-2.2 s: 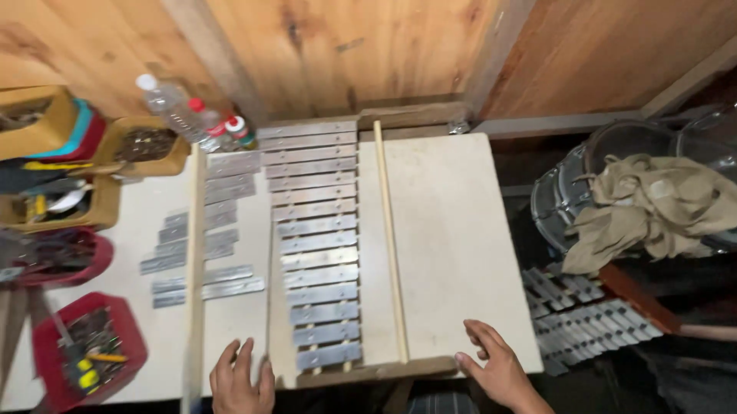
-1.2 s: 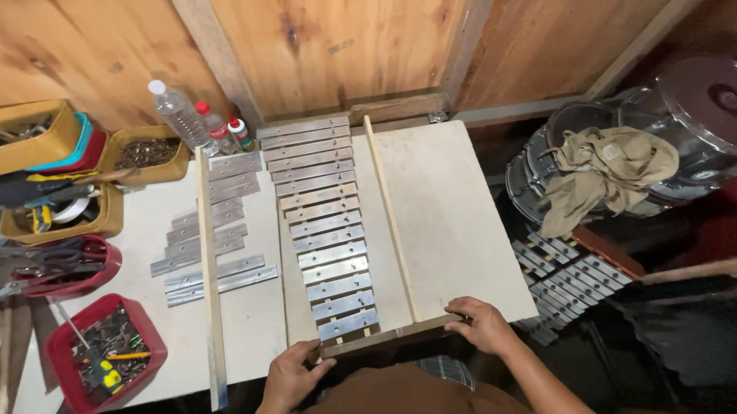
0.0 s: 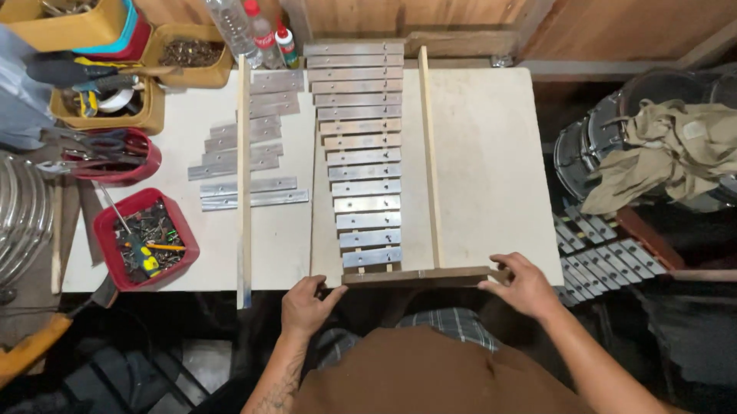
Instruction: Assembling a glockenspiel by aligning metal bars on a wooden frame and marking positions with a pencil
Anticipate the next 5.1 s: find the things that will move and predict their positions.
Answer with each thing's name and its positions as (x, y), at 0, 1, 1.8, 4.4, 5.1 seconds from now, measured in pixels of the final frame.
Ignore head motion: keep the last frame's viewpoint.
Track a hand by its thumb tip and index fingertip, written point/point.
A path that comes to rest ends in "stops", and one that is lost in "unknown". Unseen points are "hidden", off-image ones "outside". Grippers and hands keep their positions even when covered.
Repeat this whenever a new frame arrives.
glockenspiel with wooden frame: (381, 161) (381, 160) (381, 160) (384, 163) (385, 212)
left hand: (347, 290)/(324, 279) (350, 289)/(342, 273) (349, 287)/(342, 277) (323, 356)/(319, 355) (366, 353)/(358, 360)
right hand: (481, 287)/(491, 262) (485, 287)/(491, 265) (478, 282)/(478, 266) (490, 290)/(490, 267) (462, 336)/(469, 339)

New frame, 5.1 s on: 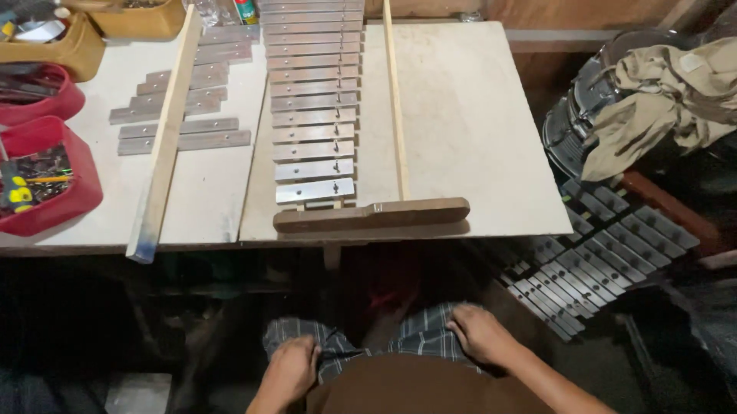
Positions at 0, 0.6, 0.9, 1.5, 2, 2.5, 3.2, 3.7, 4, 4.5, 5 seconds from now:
yellow pencil: (44, 179) (44, 179) (44, 179) (44, 179) (44, 179) (44, 179) (44, 179) (44, 179) (44, 179) (44, 179) (60, 177)
left hand: (318, 348)/(309, 358) (337, 338)/(338, 342) (329, 304)/(319, 311) (368, 367)/(363, 362) (371, 377)/(363, 373) (370, 379)/(362, 378) (372, 377)/(363, 377) (373, 384)/(360, 380) (304, 349)/(305, 352) (2, 213)/(2, 202) (46, 180)/(59, 169)
right hand: (448, 323)/(458, 328) (457, 331)/(462, 329) (436, 319)/(442, 316) (419, 335)/(431, 329) (417, 344)/(419, 341) (411, 344)/(413, 347) (403, 346)/(405, 348) (405, 346)/(405, 348) (417, 344)/(401, 334) (418, 345)/(416, 331) (427, 332)/(425, 324)

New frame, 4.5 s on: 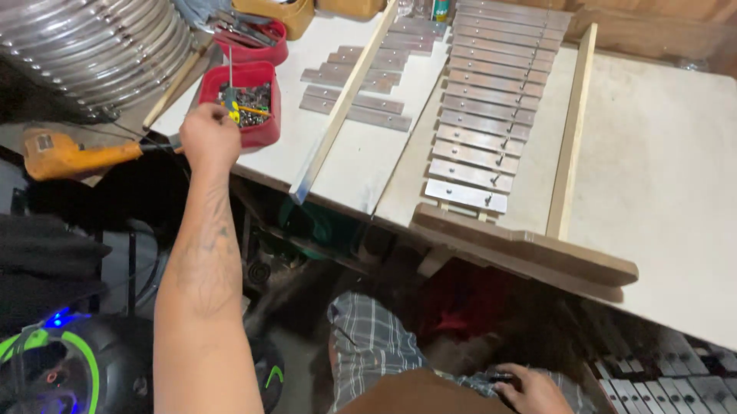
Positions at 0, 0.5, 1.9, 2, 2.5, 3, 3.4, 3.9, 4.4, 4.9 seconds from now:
yellow pencil: (251, 110) (263, 107) (482, 327) (489, 323) (496, 315) (475, 324) (469, 329) (486, 316) (500, 311) (500, 308)
left hand: (225, 121)/(227, 113) (256, 106)/(265, 101) (503, 309)/(507, 279) (509, 302)/(508, 273) (510, 303)/(516, 277) (489, 310)/(492, 288) (484, 314)/(486, 292) (503, 300)/(500, 281) (513, 295)/(512, 282) (513, 302)/(514, 282)
right hand: (498, 384)/(498, 369) (511, 376)/(510, 367) (501, 286)/(493, 273) (500, 285)/(496, 268) (509, 281)/(505, 262) (498, 288)/(514, 253) (503, 299)/(514, 252) (493, 298)/(507, 257) stops

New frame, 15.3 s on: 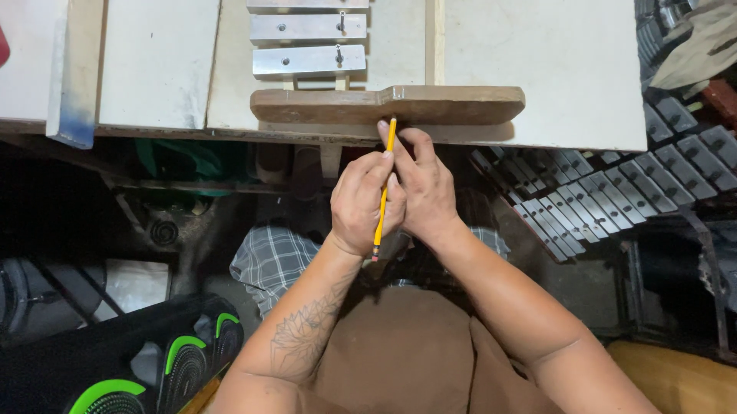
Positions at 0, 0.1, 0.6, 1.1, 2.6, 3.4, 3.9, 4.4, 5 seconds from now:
yellow pencil: (383, 189) (384, 189) (384, 189) (383, 203) (388, 190) (366, 234) (409, 226) (446, 236) (501, 54)
screwdriver with green and yellow handle: hidden hidden hidden hidden hidden outside outside (84, 95) (386, 226)
left hand: (390, 175)/(392, 154) (390, 174)/(393, 156) (390, 175)/(391, 155) (390, 191)/(388, 178) (395, 187)/(393, 166) (369, 235)/(370, 220) outside unknown
right hand: (387, 176)/(383, 127) (388, 175)/(384, 128) (386, 173)/(383, 126) (388, 191)/(381, 145) (383, 183)/(382, 132) (369, 199)/(360, 198) (403, 235)/(416, 241) (426, 226)/(447, 241) (474, 69)/(468, 56)

